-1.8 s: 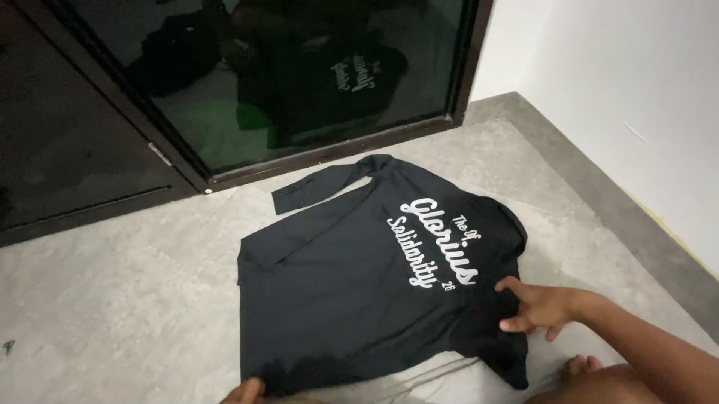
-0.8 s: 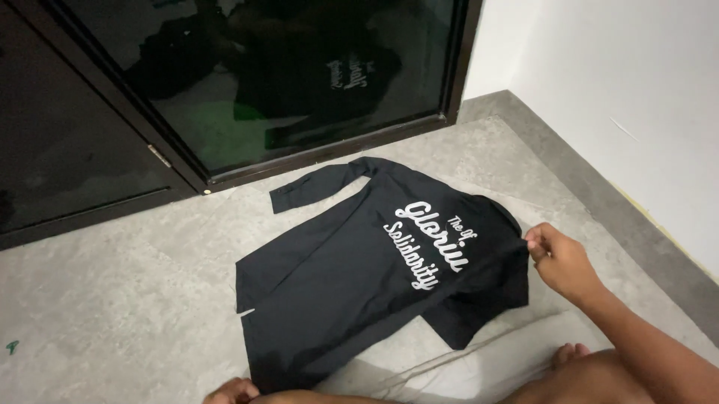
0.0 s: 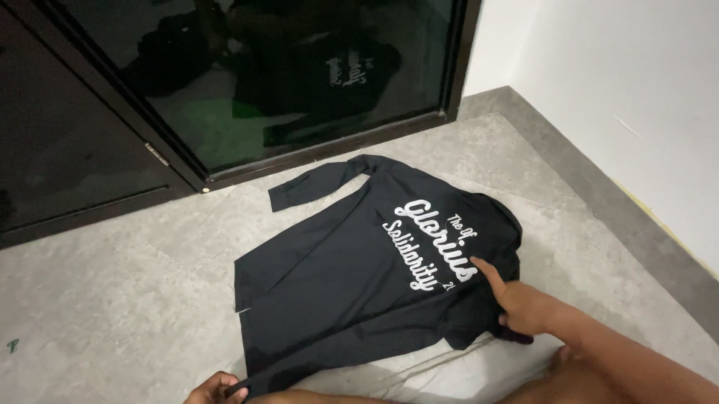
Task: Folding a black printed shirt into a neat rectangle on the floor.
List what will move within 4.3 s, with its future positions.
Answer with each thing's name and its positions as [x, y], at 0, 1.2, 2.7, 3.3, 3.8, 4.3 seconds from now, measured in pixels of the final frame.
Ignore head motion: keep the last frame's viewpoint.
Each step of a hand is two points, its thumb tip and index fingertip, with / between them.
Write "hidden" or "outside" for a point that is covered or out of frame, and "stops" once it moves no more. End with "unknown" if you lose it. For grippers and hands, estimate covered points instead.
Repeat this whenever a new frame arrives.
black long-sleeved shirt with white lettering: [374, 278] [372, 284] [385, 266] [390, 271] [388, 273] [392, 277]
left hand: [242, 392]/[237, 388] [259, 391]/[258, 389] [244, 365]/[218, 346] [257, 363]/[237, 334] [252, 347]/[234, 325] [260, 337]/[248, 325]
right hand: [511, 312]/[481, 253] [574, 352]/[523, 319] [534, 272]/[523, 267] [550, 278]/[540, 282] [533, 269]/[522, 261] [530, 284]/[528, 275]

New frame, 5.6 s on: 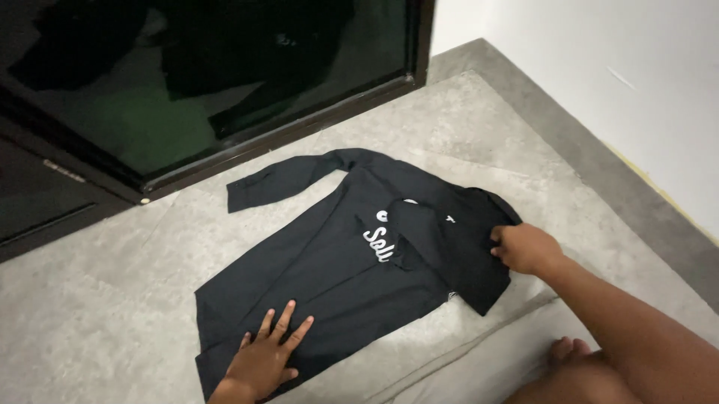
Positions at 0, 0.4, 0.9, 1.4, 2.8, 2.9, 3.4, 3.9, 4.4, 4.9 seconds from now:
left hand: [295, 373]/[310, 318] [381, 303]/[375, 294] [407, 274]/[410, 266] [252, 357]/[253, 340] [224, 338]/[223, 328] [224, 336]/[225, 329] [244, 360]/[242, 343] outside/[252, 378] [246, 386]/[250, 359] [235, 353]/[221, 332]
right hand: [499, 252]/[498, 243] [496, 257]/[493, 242] [503, 249]/[502, 251] [499, 248]/[484, 243] [470, 236]/[469, 238] [467, 237]/[466, 236] [460, 252]/[453, 241] [485, 274]/[467, 279] [406, 276]/[383, 267] [403, 253]/[393, 239]

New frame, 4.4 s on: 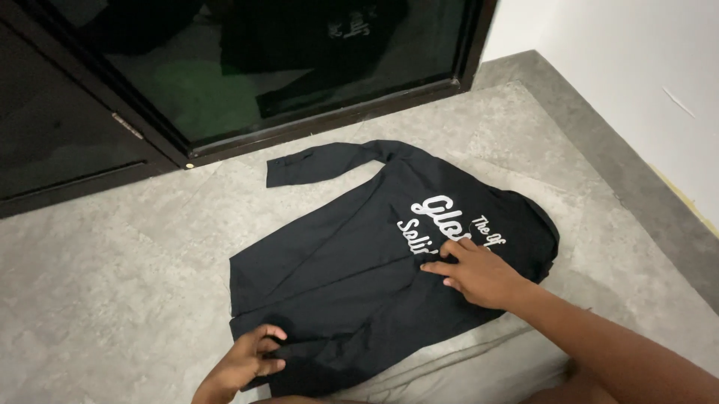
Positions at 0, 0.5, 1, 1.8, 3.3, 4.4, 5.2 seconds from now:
black long-sleeved shirt with white lettering: [388, 265] [394, 260] [394, 262] [395, 262] [405, 276] [413, 273] [418, 270]
left hand: [277, 366]/[283, 340] [269, 332]/[258, 311] [275, 341]/[265, 314] [280, 341]/[266, 313] [286, 306]/[285, 290] [260, 263]/[249, 252] [261, 264]/[248, 246]
right hand: [447, 280]/[425, 268] [446, 257]/[437, 242] [516, 296]/[508, 273] [518, 277]/[515, 260] [474, 192]/[467, 182] [468, 156]/[471, 145] [479, 151]/[482, 149]

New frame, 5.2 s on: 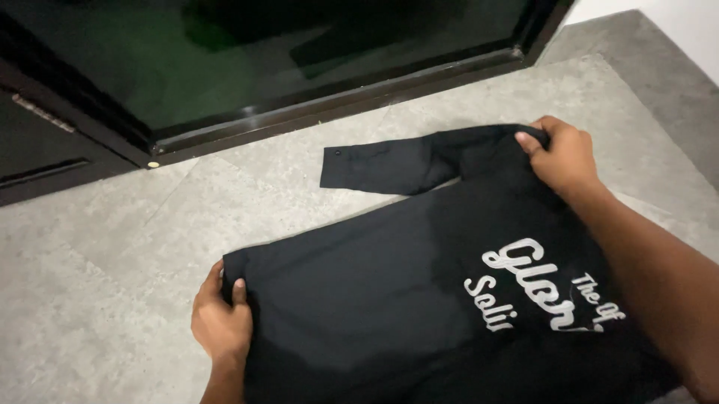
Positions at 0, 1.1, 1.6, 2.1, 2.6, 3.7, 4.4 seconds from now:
black long-sleeved shirt with white lettering: [444, 301] [440, 302] [435, 299] [438, 298] [435, 319] [441, 352] [449, 356]
left hand: [237, 288]/[220, 265] [238, 289]/[225, 267] [234, 290]/[218, 266] [230, 264]/[213, 257] [190, 306]/[194, 305] [223, 386]/[208, 361] outside/[266, 338]
right hand: [525, 140]/[529, 137] [572, 203]/[580, 201] [592, 224]/[595, 212] [519, 155]/[521, 158] [564, 199]/[563, 198] [628, 294]/[624, 284] [664, 340]/[634, 338]

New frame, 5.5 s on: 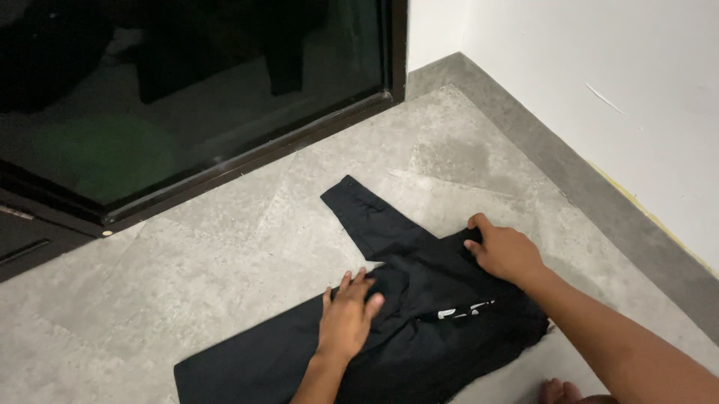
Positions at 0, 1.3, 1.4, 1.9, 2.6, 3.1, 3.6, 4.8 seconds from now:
black long-sleeved shirt with white lettering: [376, 337] [376, 336] [373, 338] [370, 332] [361, 331] [367, 336] [367, 337] [391, 311]
left hand: [380, 299]/[370, 278] [300, 288]/[284, 302] [299, 286]/[278, 299] [284, 330]/[291, 334] [268, 349]/[242, 342] [248, 371]/[245, 374] [247, 372]/[248, 378] [239, 362]/[187, 344]
right hand: [473, 245]/[474, 229] [407, 319]/[406, 287] [411, 309]/[403, 290] [433, 308]/[420, 309] [435, 276]/[428, 252] [416, 260]/[405, 233] [426, 282]/[425, 282] [428, 284]/[405, 236]

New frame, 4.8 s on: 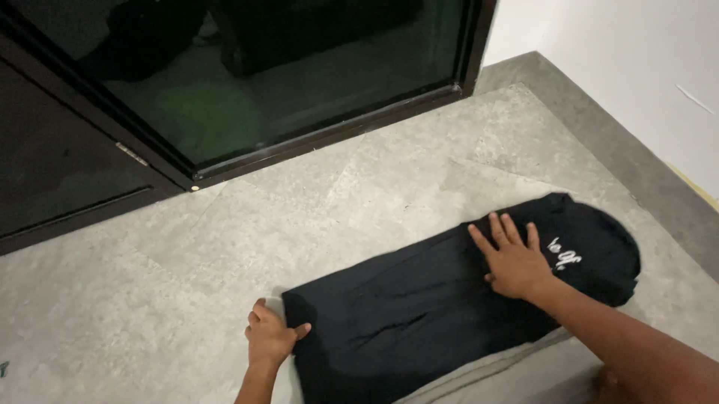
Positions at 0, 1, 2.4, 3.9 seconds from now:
black long-sleeved shirt with white lettering: [455, 297] [465, 297] [479, 300] [486, 299]
left hand: [306, 326]/[261, 304] [337, 339]/[309, 300] [328, 286]/[343, 281] [350, 320]/[338, 305]
right hand: [493, 276]/[475, 227] [368, 358]/[370, 314] [397, 326]/[384, 298] [394, 324]/[404, 305]

